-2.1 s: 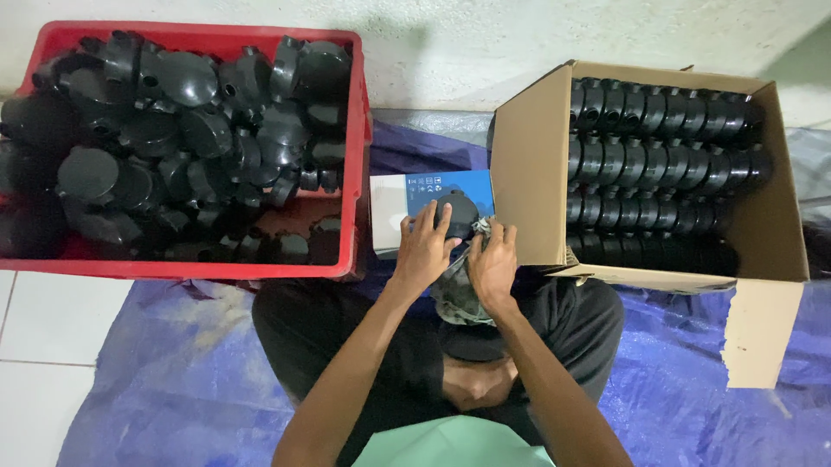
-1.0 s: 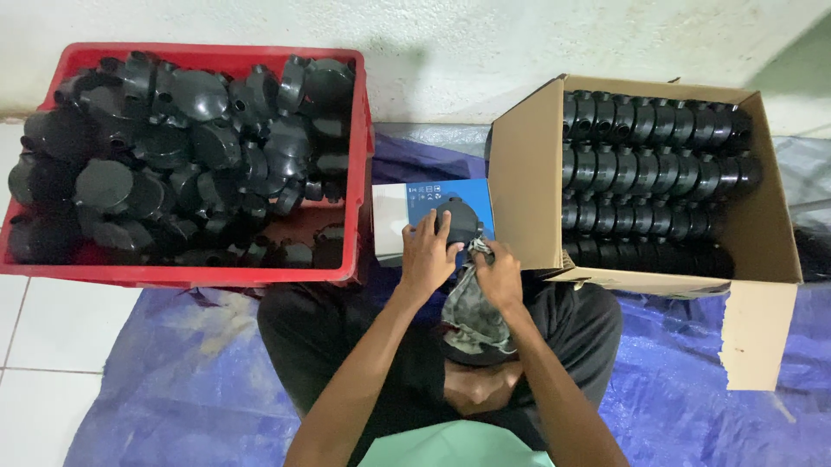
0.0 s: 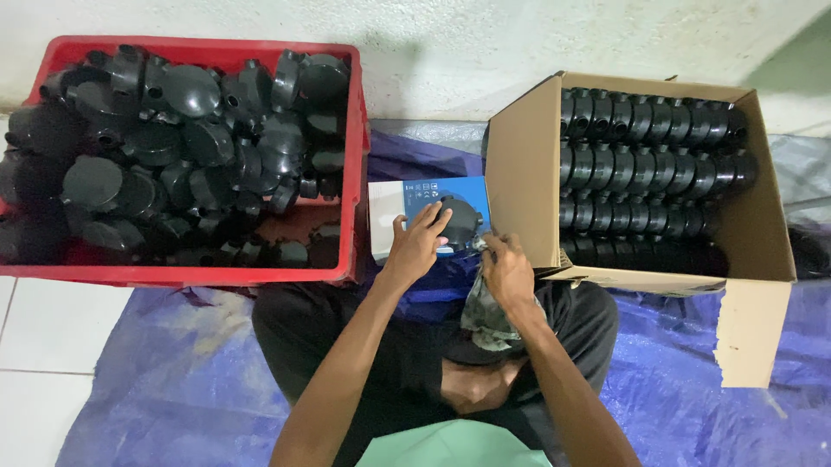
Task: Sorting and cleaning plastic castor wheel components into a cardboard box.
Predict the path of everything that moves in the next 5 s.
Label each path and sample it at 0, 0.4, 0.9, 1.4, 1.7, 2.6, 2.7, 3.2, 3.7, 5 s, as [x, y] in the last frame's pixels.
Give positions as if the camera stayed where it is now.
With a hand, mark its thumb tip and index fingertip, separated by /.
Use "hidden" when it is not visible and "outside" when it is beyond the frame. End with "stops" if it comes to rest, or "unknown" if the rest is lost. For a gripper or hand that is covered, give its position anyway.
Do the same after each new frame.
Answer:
stained grey cleaning rag: [491, 301] [472, 303] [479, 303] [484, 302] [473, 313] [459, 304] [452, 310] [463, 289] [478, 318] [486, 279]
left hand: [442, 241]/[448, 212] [442, 242]/[448, 212] [448, 237]/[441, 205] [453, 244]/[452, 212] [456, 252]/[449, 210] [452, 242]/[461, 219] [452, 242]/[460, 219] [455, 243]/[462, 219] [475, 248]/[477, 202] [457, 239]/[453, 192]
right hand: [486, 251]/[485, 237] [473, 253]/[475, 241] [488, 254]/[497, 238] [473, 263]/[477, 239] [465, 274]/[468, 249] [470, 261]/[481, 246] [455, 268]/[464, 250] [484, 243]/[498, 230] [479, 277]/[490, 256] [469, 243]/[472, 217]

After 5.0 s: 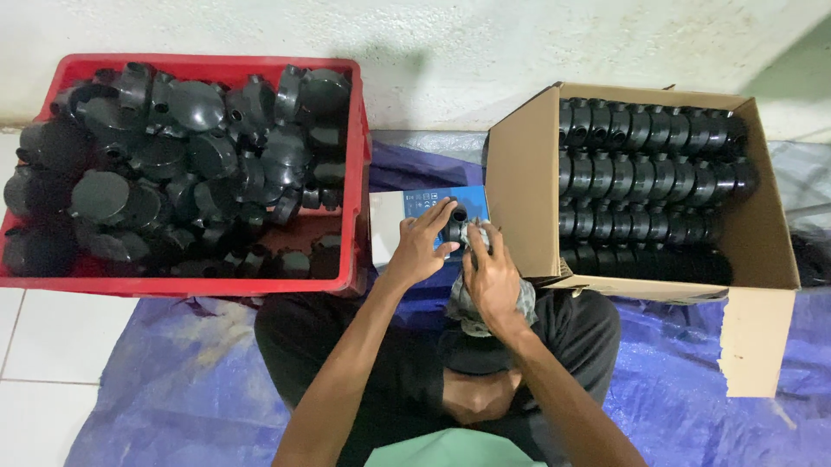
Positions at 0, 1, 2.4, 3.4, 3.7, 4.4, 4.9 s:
round black plastic castor component: [453, 227] [451, 226] [436, 224] [436, 227] [441, 228] [447, 224] [446, 222]
stained grey cleaning rag: [486, 288] [494, 295] [482, 280] [476, 279] [474, 299] [481, 293] [488, 270]
left hand: [457, 248]/[452, 202] [455, 246]/[448, 203] [439, 251]/[412, 212] [436, 252]/[422, 209] [435, 252]/[423, 208] [429, 245]/[430, 208] [438, 244]/[434, 203]
right hand: [468, 252]/[471, 226] [493, 256]/[503, 228] [466, 237]/[469, 215] [450, 252]/[452, 228] [457, 266]/[454, 246] [459, 260]/[457, 236] [463, 228]/[459, 208]

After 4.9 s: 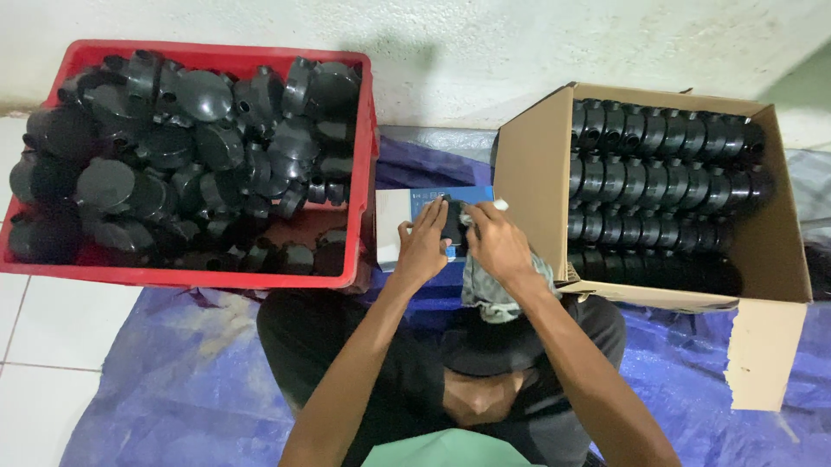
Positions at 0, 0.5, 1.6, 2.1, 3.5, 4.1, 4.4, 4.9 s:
stained grey cleaning rag: [496, 272] [502, 291] [504, 271] [517, 287] [515, 301] [510, 281] [507, 298] [520, 278]
left hand: [445, 244]/[442, 202] [448, 244]/[446, 204] [450, 242]/[447, 207] [449, 241]/[447, 206] [452, 240]/[458, 215] stops
right hand: [472, 229]/[468, 209] [470, 263]/[461, 242] [464, 245]/[457, 218] [482, 255]/[473, 235] [479, 271]/[472, 248] [470, 259]/[467, 236] [487, 262]/[486, 241] [478, 259]/[474, 232]

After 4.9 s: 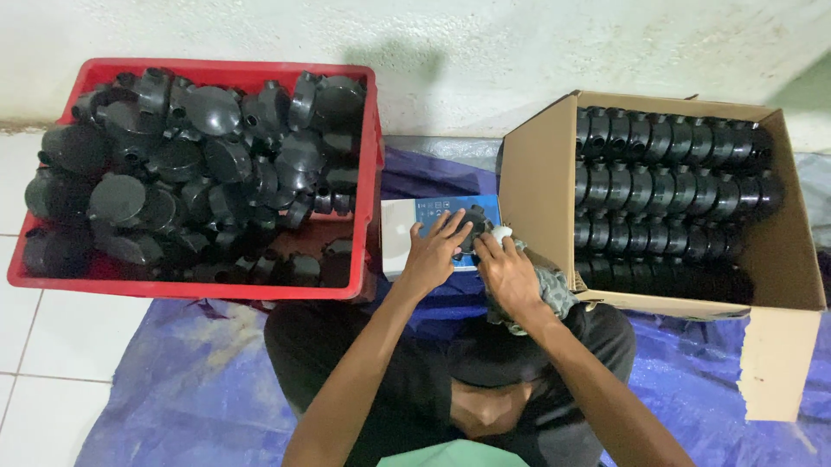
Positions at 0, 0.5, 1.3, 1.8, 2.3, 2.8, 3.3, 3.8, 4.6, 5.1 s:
stained grey cleaning rag: [526, 287] [519, 293] [520, 302] [517, 284] [506, 287] [509, 292] [505, 293] [501, 309] [496, 284] [499, 278]
right hand: [483, 267]/[478, 241] [497, 252]/[495, 228] [492, 265]/[489, 246] [480, 256]/[473, 233] [500, 242]/[506, 220] [487, 260]/[483, 236] [493, 254]/[493, 231] [484, 269]/[481, 244] [494, 244]/[492, 220] [507, 227]/[504, 213]

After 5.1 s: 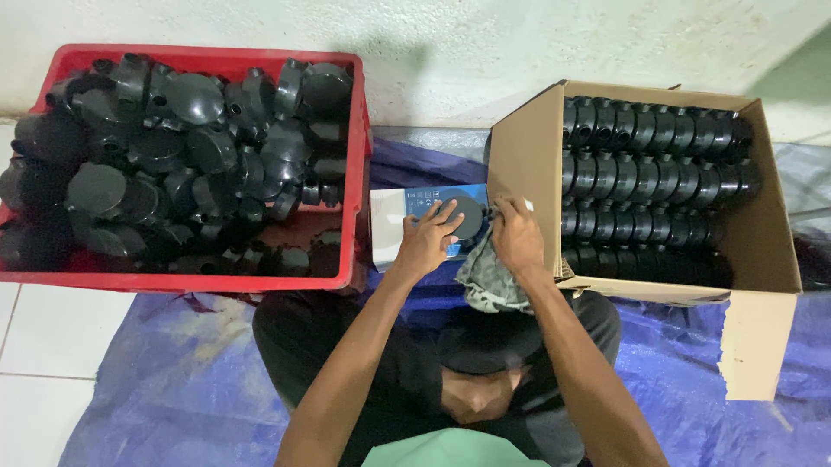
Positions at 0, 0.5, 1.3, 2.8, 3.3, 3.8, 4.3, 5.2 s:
stained grey cleaning rag: [492, 267] [498, 295] [492, 293] [501, 294] [497, 291] [500, 281] [472, 292] [474, 298]
right hand: [500, 216]/[497, 202] [495, 251]/[488, 233] [479, 243]/[485, 234] [475, 260]/[472, 242] [493, 245]/[500, 228] [482, 246]/[483, 225] [469, 257]/[479, 232] [457, 266]/[463, 241]

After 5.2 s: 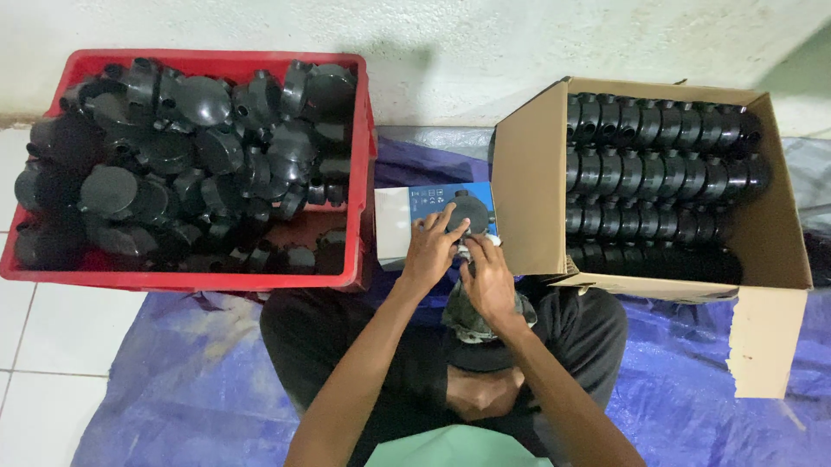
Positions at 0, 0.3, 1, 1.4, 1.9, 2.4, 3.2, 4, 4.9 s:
stained grey cleaning rag: [480, 298] [507, 305] [502, 298] [501, 290] [500, 271] [511, 264] [518, 282] [526, 246] [497, 274]
left hand: [455, 250]/[468, 222] [450, 247]/[468, 224] [454, 252]/[474, 219] [460, 254]/[471, 222] [467, 251]/[468, 226] [460, 254]/[470, 226] [454, 248]/[453, 197] [449, 243]/[458, 189] [451, 249]/[473, 219]
right hand: [463, 266]/[469, 241] [481, 270]/[482, 244] [469, 276]/[461, 249] [499, 251]/[514, 226] [478, 232]/[481, 213] [492, 214]/[492, 192] [479, 249]/[471, 229] [466, 255]/[453, 238] [483, 239]/[485, 218]

